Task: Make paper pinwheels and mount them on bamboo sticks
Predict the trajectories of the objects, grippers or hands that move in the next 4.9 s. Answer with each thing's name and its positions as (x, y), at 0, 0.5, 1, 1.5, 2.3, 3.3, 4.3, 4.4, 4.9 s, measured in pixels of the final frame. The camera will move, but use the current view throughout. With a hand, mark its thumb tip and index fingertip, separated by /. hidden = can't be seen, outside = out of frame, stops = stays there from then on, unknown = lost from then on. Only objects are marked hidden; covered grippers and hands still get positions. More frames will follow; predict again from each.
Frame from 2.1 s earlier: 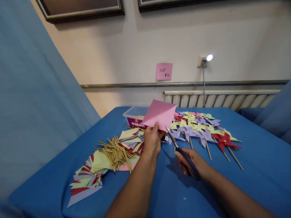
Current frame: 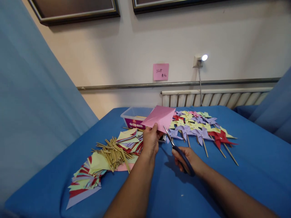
pink square paper: (160, 118) (160, 117) (162, 118) (162, 117) (164, 118) (164, 119) stops
left hand: (159, 122)/(157, 124) (159, 123)/(158, 125) (161, 123)/(159, 126) (161, 123)/(160, 125) (162, 124)/(162, 124) (163, 124)/(163, 124) (165, 124)/(164, 124) stops

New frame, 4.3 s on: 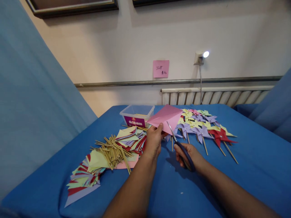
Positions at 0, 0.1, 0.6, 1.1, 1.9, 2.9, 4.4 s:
pink square paper: (165, 117) (166, 118) (166, 117) (166, 117) (166, 117) (167, 118) (158, 113)
scissors with dark blue handles: (177, 143) (177, 143) (177, 143) (178, 143) (178, 142) (178, 142) (202, 126)
left hand: (165, 122)/(164, 122) (165, 122)/(164, 122) (165, 122)/(164, 123) (166, 123)/(165, 123) (166, 123)/(165, 123) (166, 123)/(165, 122) (159, 123)/(156, 123)
right hand: (172, 145)/(176, 155) (172, 145)/(176, 154) (173, 145)/(177, 154) (173, 145)/(176, 154) (173, 145)/(177, 154) (173, 144)/(176, 155) (189, 129)/(192, 133)

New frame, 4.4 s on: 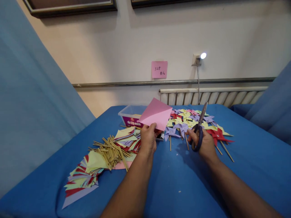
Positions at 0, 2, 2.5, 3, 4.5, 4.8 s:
pink square paper: (156, 114) (181, 121) (180, 121) (179, 121) (151, 113) (152, 114)
scissors with dark blue handles: (199, 126) hidden (206, 125) (204, 125) (174, 144) (174, 145)
left hand: (157, 124)/(154, 124) (177, 130)/(175, 132) (178, 130)/(176, 128) (177, 128)/(173, 124) (153, 118)/(150, 118) (154, 119)/(151, 118)

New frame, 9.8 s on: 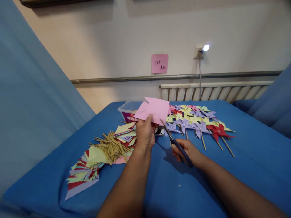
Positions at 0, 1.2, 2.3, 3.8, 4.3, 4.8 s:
pink square paper: (153, 111) (155, 106) (156, 108) stops
left hand: (154, 114)/(151, 112) (155, 114)/(153, 113) (157, 115)/(155, 113) (158, 115)/(156, 114) stops

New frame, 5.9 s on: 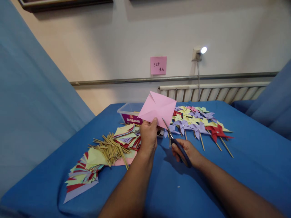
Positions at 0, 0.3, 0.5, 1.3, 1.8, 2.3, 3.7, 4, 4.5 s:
left hand: (158, 118)/(157, 116) (159, 117)/(159, 116) (159, 117)/(159, 117) (160, 118)/(160, 120) (160, 118)/(160, 120) (161, 119)/(161, 120) stops

